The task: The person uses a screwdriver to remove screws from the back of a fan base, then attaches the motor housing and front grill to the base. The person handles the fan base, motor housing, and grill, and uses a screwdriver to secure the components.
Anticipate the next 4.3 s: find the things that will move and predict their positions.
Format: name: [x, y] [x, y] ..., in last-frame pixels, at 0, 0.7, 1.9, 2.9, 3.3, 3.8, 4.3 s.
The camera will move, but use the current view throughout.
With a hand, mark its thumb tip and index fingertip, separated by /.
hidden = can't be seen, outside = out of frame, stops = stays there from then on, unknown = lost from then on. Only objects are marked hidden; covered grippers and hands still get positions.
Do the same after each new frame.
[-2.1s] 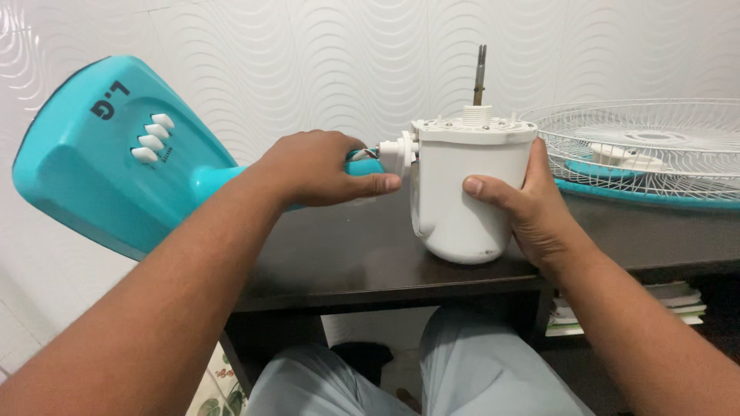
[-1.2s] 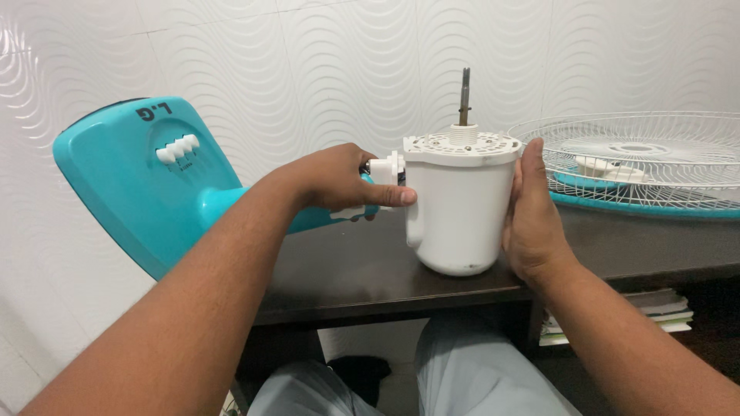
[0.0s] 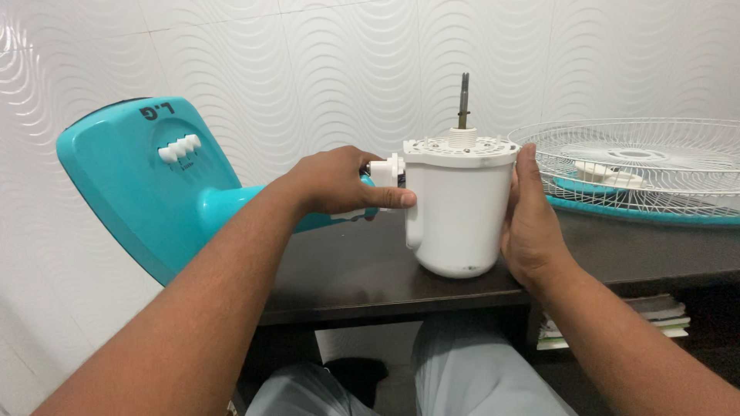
white plastic ring nut: [591, 171] [591, 171] [616, 169] [618, 157] [565, 159] [549, 231] [549, 231]
white round blade cap: [623, 180] hidden [644, 174] [643, 152] [586, 155] [589, 205] [607, 226]
left hand: [415, 207]/[381, 190] [414, 204]/[376, 178] [414, 200]/[374, 182] [414, 203]/[371, 182] [415, 204]/[372, 185] [412, 203]/[372, 188] [414, 202]/[371, 179]
right hand: [529, 147]/[479, 159] [632, 125]/[617, 118] [617, 166]/[599, 166] [608, 135]/[614, 144] [559, 144]/[562, 149] [555, 227]/[566, 208] [667, 157]/[665, 162]

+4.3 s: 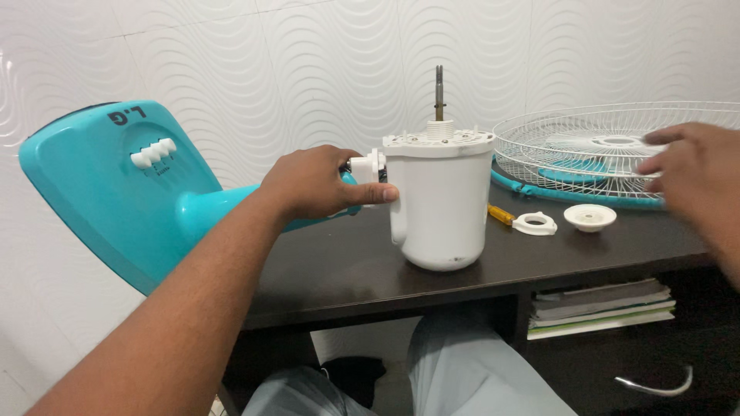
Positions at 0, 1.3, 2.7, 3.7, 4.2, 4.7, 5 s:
white wire fan grill: [617, 144] [612, 141] [483, 65] [458, 122] [446, 139] stops
left hand: [399, 201]/[357, 179] [399, 202]/[354, 183] [234, 79]/[311, 122] [233, 76]/[297, 101] [258, 118]/[286, 116] [242, 91]/[292, 115] [235, 94]/[292, 117]
right hand: [646, 147]/[644, 153] [636, 135]/[670, 133] [661, 71]/[668, 98] [701, 88]/[678, 117] [709, 81]/[678, 109] [701, 76]/[663, 101] [710, 73]/[666, 97]

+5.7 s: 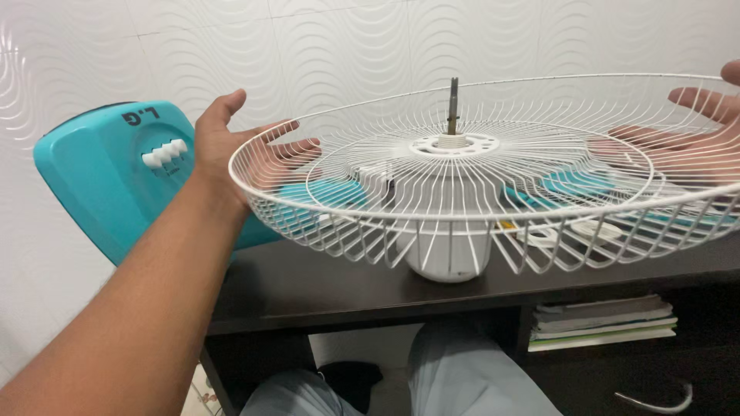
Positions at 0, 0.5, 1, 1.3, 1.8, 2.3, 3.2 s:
white plastic ring nut: [538, 237] [538, 237] [538, 237] [538, 237] hidden hidden [443, 123]
left hand: [238, 96]/[298, 123] [250, 102]/[297, 123] [263, 115]/[289, 124] [262, 106]/[291, 121] [249, 99]/[290, 125] [265, 104]/[292, 123] [274, 112]/[294, 124]
right hand: [723, 85]/[669, 98] [716, 89]/[665, 101] [685, 104]/[641, 123] [690, 112]/[647, 134] [673, 109]/[647, 139] [654, 138]/[665, 157] [445, 123]/[423, 103]

